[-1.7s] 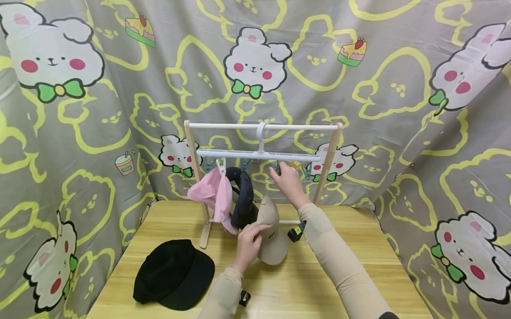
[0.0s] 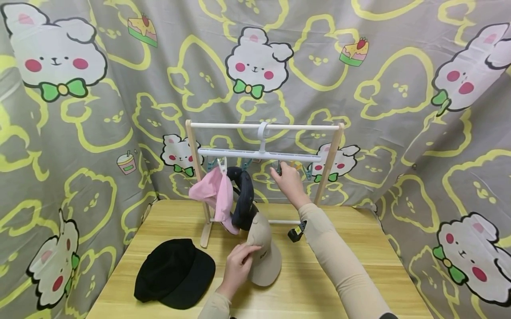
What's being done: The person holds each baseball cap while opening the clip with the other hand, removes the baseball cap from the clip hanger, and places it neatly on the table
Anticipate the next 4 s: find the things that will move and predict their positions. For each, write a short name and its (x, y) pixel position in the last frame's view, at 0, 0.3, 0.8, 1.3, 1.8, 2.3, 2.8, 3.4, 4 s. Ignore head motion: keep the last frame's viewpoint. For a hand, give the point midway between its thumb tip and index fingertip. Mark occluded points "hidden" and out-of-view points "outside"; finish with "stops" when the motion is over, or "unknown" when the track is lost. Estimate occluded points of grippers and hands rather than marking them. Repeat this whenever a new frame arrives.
beige baseball cap: (262, 248) (258, 253) (255, 258) (251, 262) (248, 266) (245, 269) (240, 273) (235, 276) (228, 279)
left hand: (256, 252) (252, 256) (248, 261) (239, 263) (233, 266) (230, 270) (224, 276) (218, 278) (209, 282)

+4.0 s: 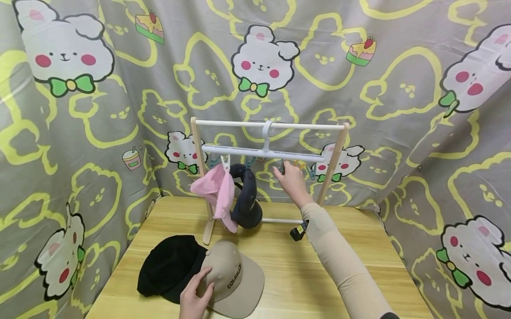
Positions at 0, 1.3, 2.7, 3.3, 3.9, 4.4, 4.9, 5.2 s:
beige baseball cap: (230, 276) (222, 270) stops
left hand: (211, 279) (203, 272) (197, 273) (198, 274) (197, 273) (198, 271) stops

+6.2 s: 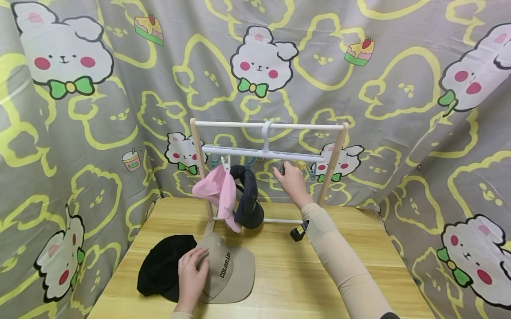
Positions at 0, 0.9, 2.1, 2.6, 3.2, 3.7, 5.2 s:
left hand: (206, 257) (218, 246) (239, 233) (243, 227) (248, 220) (251, 214) (257, 206)

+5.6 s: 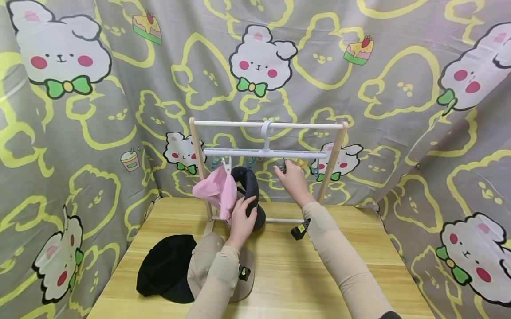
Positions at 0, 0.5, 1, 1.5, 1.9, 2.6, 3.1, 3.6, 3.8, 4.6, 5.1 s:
navy baseball cap: (251, 198) (253, 202) (253, 205) (252, 205) (253, 205) (255, 205) (256, 207) (255, 208) (255, 209) (257, 224) (257, 228)
left hand: (255, 203) (255, 205) (255, 206) (255, 207) (255, 208) (256, 209) (256, 211) (255, 212) (255, 212) (254, 217) (253, 221)
right hand: (280, 170) (283, 170) (283, 174) (274, 177) (267, 177) (259, 173) stops

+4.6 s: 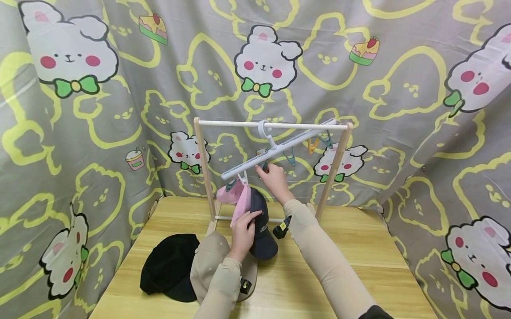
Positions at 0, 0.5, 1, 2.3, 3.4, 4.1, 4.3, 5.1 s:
navy baseball cap: (260, 224) (260, 228) (260, 233) (261, 247) (262, 258) (264, 263) (264, 263) (267, 266)
left hand: (257, 217) (257, 220) (255, 227) (257, 242) (252, 252) (253, 258) (253, 260) (255, 266)
right hand: (261, 172) (262, 172) (262, 172) (262, 173) (262, 174) (267, 185) (270, 190) (283, 207)

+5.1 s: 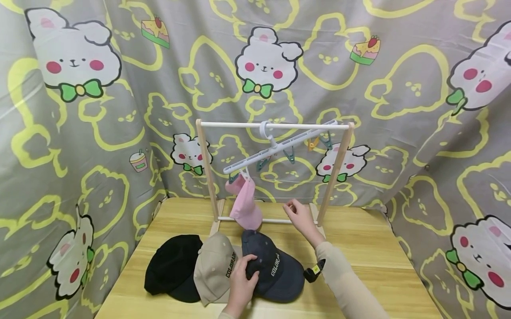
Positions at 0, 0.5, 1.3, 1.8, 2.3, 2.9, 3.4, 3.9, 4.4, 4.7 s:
left hand: (258, 267) (258, 271) (255, 275) (254, 278) (253, 279) (243, 267) (238, 252) (235, 237) (236, 225) (236, 216)
right hand: (285, 208) (289, 222) (297, 237) (309, 241) (315, 249) (311, 248) (302, 241) (295, 235) (289, 226) (283, 222)

